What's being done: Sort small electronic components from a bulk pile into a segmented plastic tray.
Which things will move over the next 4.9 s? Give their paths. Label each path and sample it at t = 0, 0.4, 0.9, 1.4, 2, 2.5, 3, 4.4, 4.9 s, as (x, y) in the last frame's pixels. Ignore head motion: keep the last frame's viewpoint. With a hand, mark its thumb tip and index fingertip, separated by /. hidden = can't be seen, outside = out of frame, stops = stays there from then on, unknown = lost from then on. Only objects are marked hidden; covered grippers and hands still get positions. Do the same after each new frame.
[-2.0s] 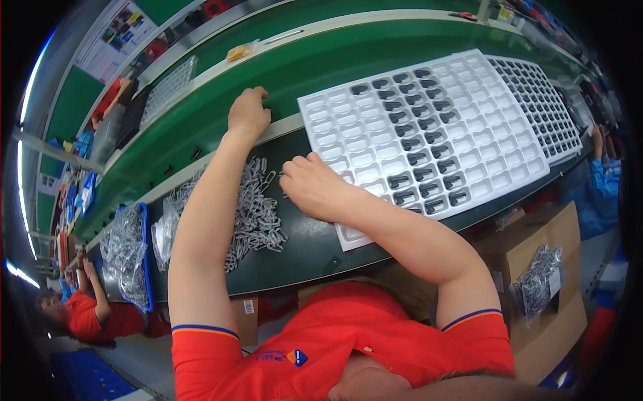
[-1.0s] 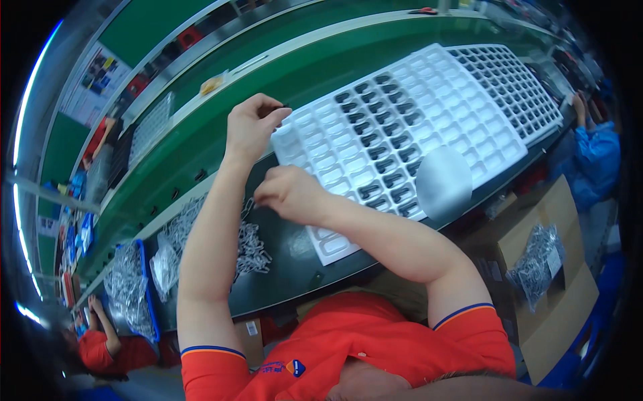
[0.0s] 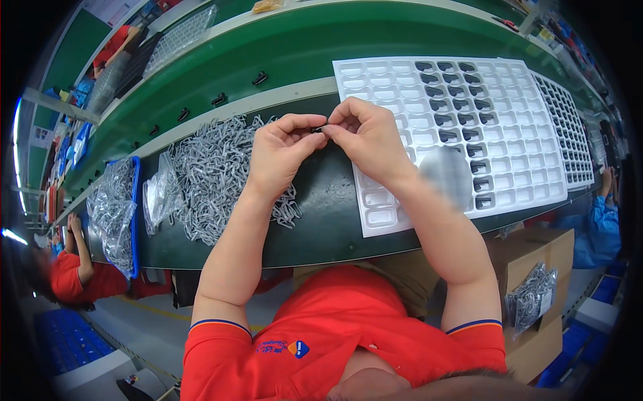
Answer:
small black component: (436, 172) (436, 172) (436, 172) hidden hidden (327, 130) (315, 126) (289, 68) hidden
grey oval ring: hidden hidden hidden (320, 154) (316, 165) (332, 124) (319, 124) (288, 68) hidden
left hand: (321, 139)/(321, 118) (310, 134)/(310, 123) (301, 66)/(301, 56) (434, 173)/(434, 169) (297, 110)/(291, 111) (330, 133)/(330, 127) (316, 140)/(315, 123) (283, 70)/(285, 59) (420, 151)/(422, 139)
right hand: (328, 128)/(333, 125) (319, 133)/(324, 120) (311, 148)/(309, 146) (324, 158)/(325, 150) (327, 161)/(319, 151) (338, 121)/(338, 117) (331, 123)/(332, 119) (317, 165)/(318, 163) (301, 156)/(296, 151)

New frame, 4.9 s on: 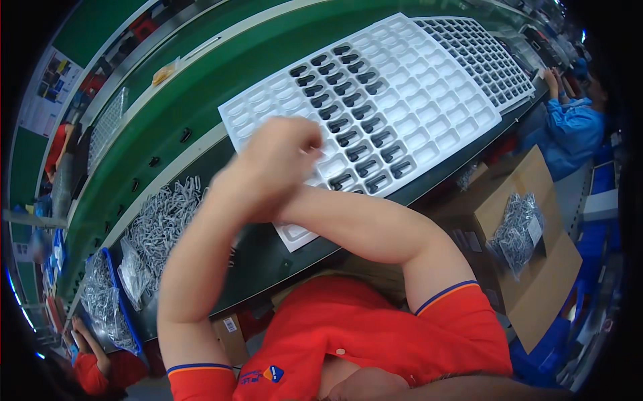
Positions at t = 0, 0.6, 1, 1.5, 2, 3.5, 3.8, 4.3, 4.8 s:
small black component: (342, 181) (242, 174) (188, 172) (216, 181) (227, 176) hidden hidden hidden hidden
grey oval ring: (233, 210) (228, 209) (221, 188) (222, 176) (229, 174) hidden hidden hidden hidden
left hand: (314, 156)/(313, 144) (325, 170)/(331, 153) (194, 182)/(186, 173) (220, 181)/(217, 172) (223, 183)/(226, 171) (299, 152)/(299, 135) (359, 195)/(359, 188) (287, 201)/(287, 198) (358, 214)/(360, 204)
right hand: (221, 204)/(216, 202) (233, 201)/(224, 202) (231, 190)/(226, 185) (228, 172)/(228, 169) (233, 177)/(235, 174) (237, 208)/(232, 204) (238, 222)/(235, 206) (243, 92)/(241, 93) (271, 68)/(266, 62)

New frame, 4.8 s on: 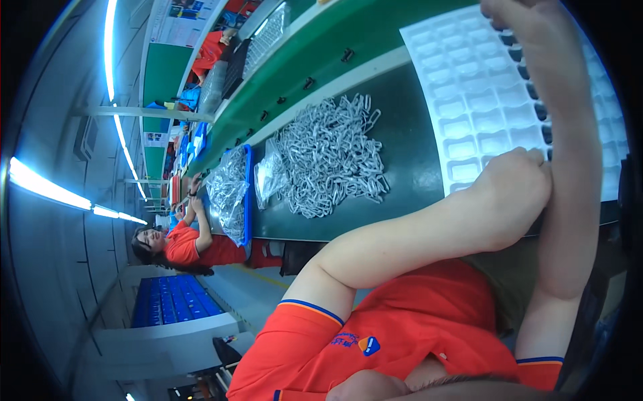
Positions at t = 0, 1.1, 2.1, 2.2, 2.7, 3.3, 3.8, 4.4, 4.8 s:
white segmented plastic tray: (522, 105) (522, 105) (522, 105) (522, 105) (522, 105) (522, 105) (544, 103) (553, 96) (528, 88)
small black component: hidden (390, 100) (405, 93) (404, 96) (405, 98) (384, 44) hidden hidden hidden
small black component: (558, 137) (558, 137) (558, 137) (558, 137) (558, 137) (558, 137) (558, 137) (531, 124) (508, 114)
small black component: (563, 161) (563, 161) (563, 161) (563, 161) (563, 161) (563, 161) (563, 161) (535, 149) (510, 140)
grey oval ring: hidden (391, 96) (406, 94) (406, 97) (405, 97) (384, 44) hidden hidden hidden
left hand: (530, 206)/(536, 196) (398, 109)/(392, 87) (393, 103)/(394, 89) (394, 105)/(395, 94) (401, 104)/(397, 87) (377, 49)/(377, 38) (430, 102)/(419, 70) (422, 100)/(407, 81) (423, 92)/(414, 73)
right hand: outside (406, 90)/(409, 89) (411, 95)/(416, 92) (411, 98)/(416, 93) (415, 100)/(419, 94) (419, 86)/(415, 55) (419, 52)/(420, 43) (435, 35)/(437, 32) (452, 4)/(454, 2)

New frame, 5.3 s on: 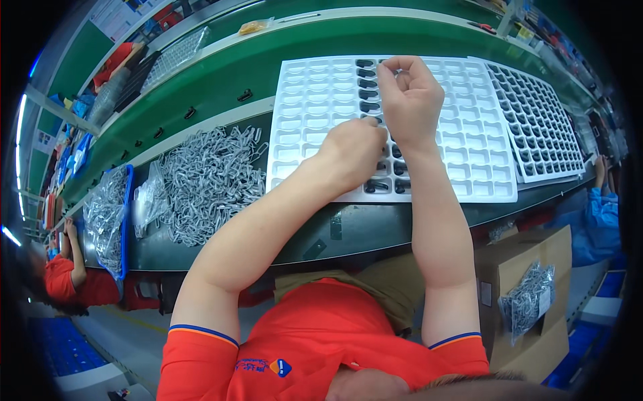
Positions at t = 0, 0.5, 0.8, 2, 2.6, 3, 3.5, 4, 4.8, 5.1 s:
small black component: (363, 135) (345, 120) (216, 117) (263, 130) (261, 135) (261, 139) (263, 133) (247, 86) hidden hidden
grey oval ring: hidden hidden (256, 153) hidden (266, 132) (263, 138) (265, 135) (250, 86) hidden hidden
left hand: (376, 151)/(377, 146) (336, 126)/(338, 119) (211, 114)/(210, 110) (250, 132)/(248, 125) (263, 143)/(262, 125) (265, 145)/(267, 128) (251, 143)/(256, 135) (244, 87)/(245, 77) (224, 123)/(226, 117) (254, 131)/(253, 122)
right hand: (381, 70)/(384, 70) (373, 76)/(375, 75) (266, 143)/(263, 140) (277, 152)/(267, 148) (273, 131)/(272, 127) (270, 137)/(272, 136) (265, 138)/(267, 128) (277, 154)/(270, 149) (276, 131)/(269, 133) (290, 94)/(285, 90)

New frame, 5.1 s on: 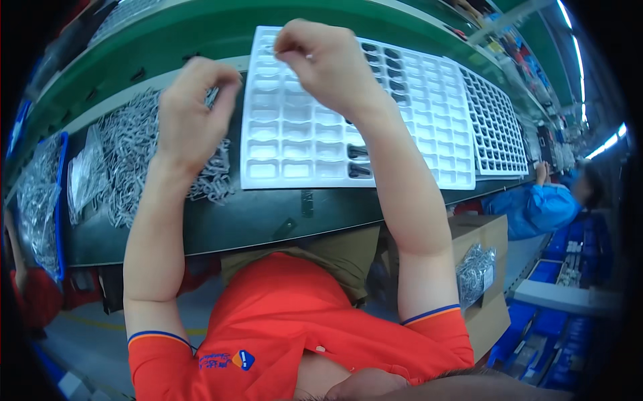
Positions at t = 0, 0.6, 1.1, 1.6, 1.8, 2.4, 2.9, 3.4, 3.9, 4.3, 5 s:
small black component: (359, 152) (280, 119) (207, 96) (245, 92) (249, 98) (260, 107) (235, 43) hidden hidden hidden hidden
grey oval ring: (272, 50) (362, 27) (246, 78) (248, 97) (249, 100) (259, 109) (235, 43) hidden hidden hidden hidden
left hand: (235, 89)/(236, 79) (351, 154)/(345, 151) (194, 89)/(193, 94) (247, 106)/(248, 83) (252, 110)/(254, 86) (248, 116)/(252, 102) (228, 43)/(232, 35) (228, 85)/(229, 69) (220, 85)/(220, 78) (218, 84)/(218, 78) (184, 72)/(186, 64)
right hand: (284, 54)/(279, 50) (372, 34)/(373, 29) (260, 77)/(260, 73) (261, 98)/(261, 94) (260, 102)/(261, 96) (261, 113)/(259, 87) (260, 107)/(261, 88) (239, 165)/(230, 149) (232, 146)/(220, 137) (227, 131)/(216, 124) (211, 126)/(214, 123)

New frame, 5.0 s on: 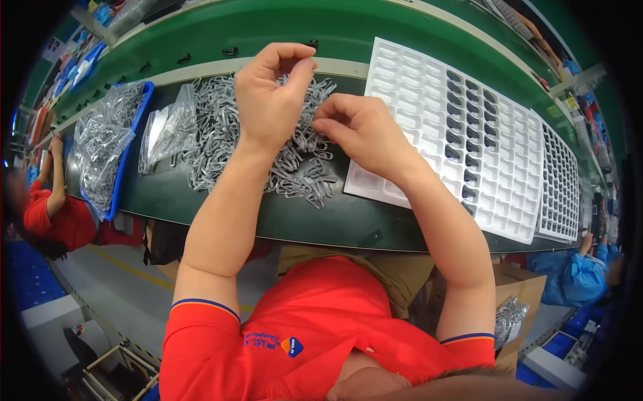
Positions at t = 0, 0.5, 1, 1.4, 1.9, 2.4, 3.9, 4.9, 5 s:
small black component: (453, 153) (453, 153) (453, 153) (453, 153) (417, 121) (365, 82) (337, 65) hidden hidden
grey oval ring: hidden hidden hidden (374, 89) (487, 68) (398, 73) (334, 65) hidden hidden
left hand: (307, 62)/(310, 54) (308, 60)/(311, 51) (313, 65)/(316, 57) (340, 77)/(341, 68) (438, 148)/(435, 147) (339, 79)/(343, 76) (323, 68)/(331, 51) (450, 205)/(448, 202) (446, 203)/(445, 200)
right hand: (322, 121)/(324, 119) (324, 124)/(324, 118) (324, 129)/(319, 121) (384, 94)/(385, 90) (488, 75)/(488, 72) (402, 82)/(398, 75) (342, 144)/(342, 137) (333, 144)/(334, 128) (338, 140)/(338, 132)

